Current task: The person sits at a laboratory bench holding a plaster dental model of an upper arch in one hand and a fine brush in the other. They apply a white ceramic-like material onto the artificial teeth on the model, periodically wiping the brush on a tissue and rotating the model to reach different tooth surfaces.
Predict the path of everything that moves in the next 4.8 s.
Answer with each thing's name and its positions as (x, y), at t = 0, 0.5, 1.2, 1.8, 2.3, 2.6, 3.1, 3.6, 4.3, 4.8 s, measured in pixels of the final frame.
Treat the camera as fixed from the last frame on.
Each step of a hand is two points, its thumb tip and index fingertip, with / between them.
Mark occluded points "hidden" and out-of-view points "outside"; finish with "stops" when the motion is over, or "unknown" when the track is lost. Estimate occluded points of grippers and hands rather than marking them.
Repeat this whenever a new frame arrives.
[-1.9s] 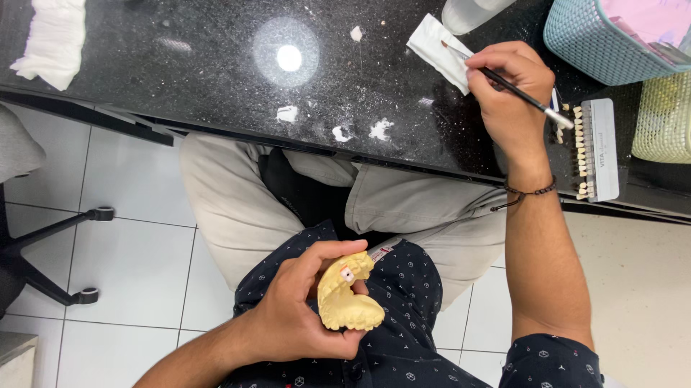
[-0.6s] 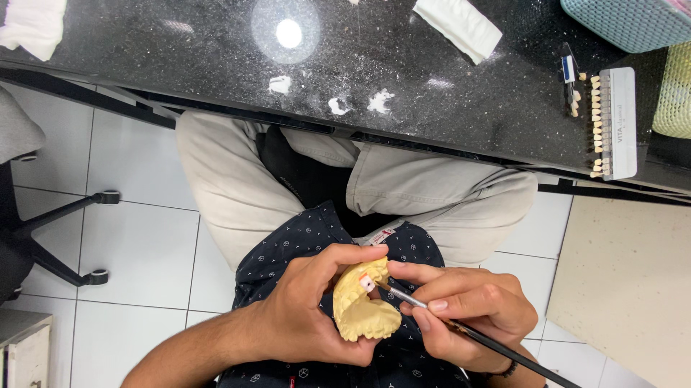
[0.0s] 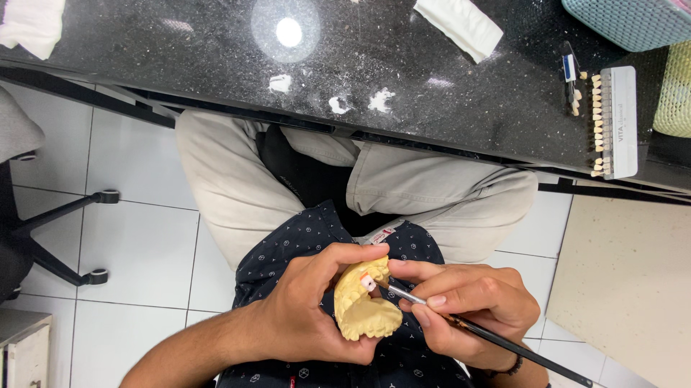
fine black-handled brush: (486, 335) (486, 336) (474, 338) (461, 340) (461, 341) (463, 341) (461, 342) (463, 342) (474, 345) (472, 344)

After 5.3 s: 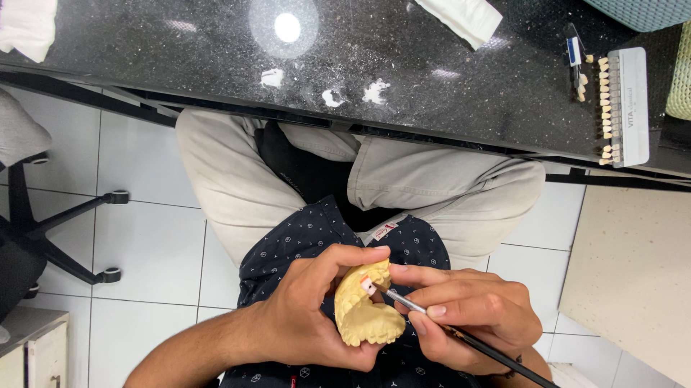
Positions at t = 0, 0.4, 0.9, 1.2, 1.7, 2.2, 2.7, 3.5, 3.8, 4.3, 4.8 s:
yellow plaster dental model: (362, 305) (362, 307) (350, 275) (373, 258) (388, 255) (381, 239) (392, 268) (365, 257) stops
fine black-handled brush: (473, 342) (466, 344) (466, 324) (464, 299) (464, 254) (451, 240) (457, 269) (500, 338) (468, 347) stops
left hand: (380, 337)/(383, 248) (380, 339)/(382, 249) (388, 305)/(342, 219) (375, 292)/(357, 203) (366, 275)/(379, 208) (359, 254)/(370, 216) (372, 311)/(355, 193) (366, 301)/(337, 223) (366, 300)/(331, 225) (367, 297)/(328, 233) (368, 298)/(328, 239)
right hand: (418, 308)/(436, 304) (415, 314)/(436, 307) (427, 294)/(440, 282) (415, 264)/(434, 241) (403, 222)/(399, 208) (400, 203)/(388, 196) (403, 241)/(408, 223) (463, 319)/(444, 298) (410, 314)/(430, 309) (408, 303)/(428, 303) (405, 304)/(426, 304)

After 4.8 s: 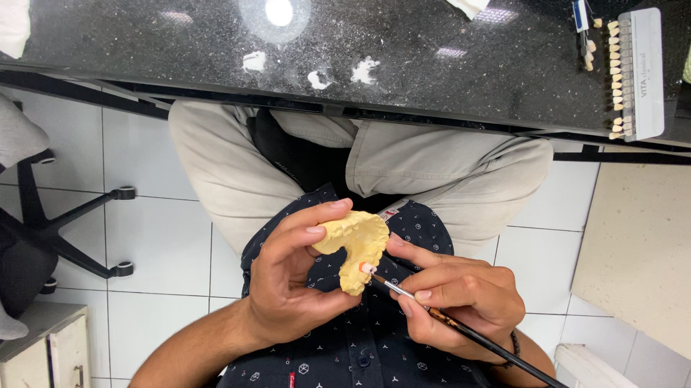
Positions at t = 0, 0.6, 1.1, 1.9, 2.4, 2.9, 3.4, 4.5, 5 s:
fine black-handled brush: (469, 332) (466, 333) (463, 335) (462, 335) (465, 333) (469, 333) (473, 333) (473, 335) (490, 334)
right hand: (403, 292)/(424, 292) (404, 295)/(423, 294) (407, 301)/(424, 299) (406, 301)/(425, 297) (408, 300)/(427, 296) (403, 296)/(425, 294) (405, 297)/(429, 296) (405, 300)/(430, 296) (430, 303)/(451, 294)

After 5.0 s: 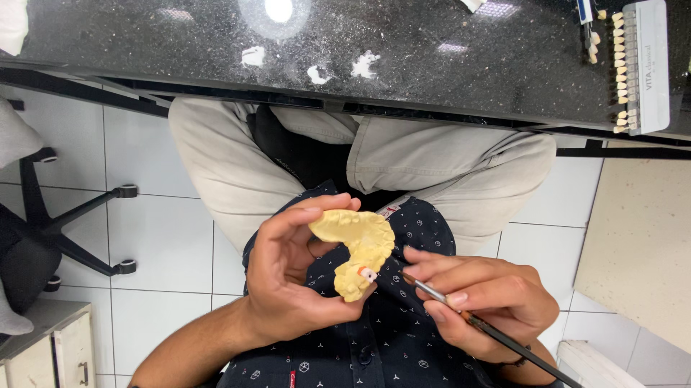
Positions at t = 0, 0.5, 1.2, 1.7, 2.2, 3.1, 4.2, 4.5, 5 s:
yellow plaster dental model: (362, 247) (360, 255) (348, 246) (309, 209) (300, 198) (314, 203) (326, 225) stops
fine black-handled brush: (492, 331) (508, 340) (497, 326) (641, 114) outside (617, 49) (460, 317) (445, 323) (446, 323)
left hand: (369, 291)/(321, 212) (371, 295)/(329, 234) (368, 286)/(316, 210) (326, 250)/(287, 176) (314, 241)/(283, 158) (342, 246)/(285, 182) (353, 233)/(310, 217) (353, 236)/(312, 222) (354, 236)/(314, 222)
right hand: (431, 300)/(452, 290) (438, 306)/(453, 300) (439, 281)/(461, 276) unknown

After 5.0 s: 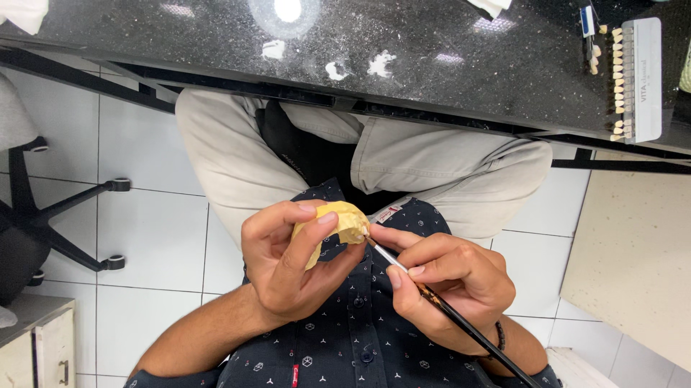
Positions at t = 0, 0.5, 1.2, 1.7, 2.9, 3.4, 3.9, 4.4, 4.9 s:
fine black-handled brush: (452, 316) (452, 315) (454, 317) (453, 318) (455, 317) (454, 318) (454, 317) (517, 333) (501, 318)
left hand: (361, 231)/(327, 213) (360, 232)/(328, 215) (360, 234)/(328, 218) (360, 235)/(328, 219) (362, 234)/(335, 221) (361, 235)/(334, 221) (361, 235)/(333, 222) (365, 242)/(319, 192) (374, 264)/(326, 182)
right hand: (395, 268)/(416, 269) (394, 265)/(415, 270) (393, 268)/(413, 269) (394, 266)/(414, 270) (393, 265)/(416, 268) (392, 266)/(413, 268) (391, 267)/(413, 270) (479, 292)/(502, 292) (442, 281)/(459, 277)

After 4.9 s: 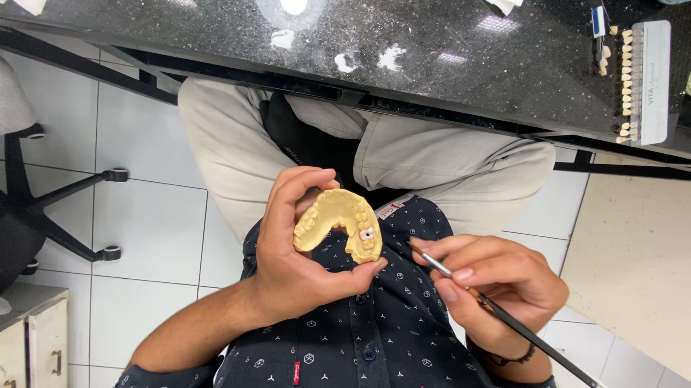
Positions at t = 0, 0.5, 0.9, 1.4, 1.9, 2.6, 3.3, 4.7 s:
yellow plaster dental model: (340, 220) (344, 229) (345, 230) (343, 231) (343, 231) (346, 210) (364, 228) (368, 245)
fine black-handled brush: (503, 317) (461, 322) (455, 322) (456, 320) (456, 320) (470, 309) (492, 306) (477, 331)
left hand: (376, 260)/(332, 176) (367, 237)/(342, 214) (366, 237)/(347, 219) (365, 238)/(349, 223) (365, 237)/(347, 222) (382, 255)/(348, 175) (365, 266)/(355, 212) (388, 283)/(350, 236)
right hand: (444, 279)/(462, 275) (412, 280)/(430, 282) (404, 274)/(422, 275) (402, 270)/(421, 275) (405, 271)/(424, 275) (426, 264)/(439, 258) (451, 260)/(464, 256) (435, 287)/(453, 287)

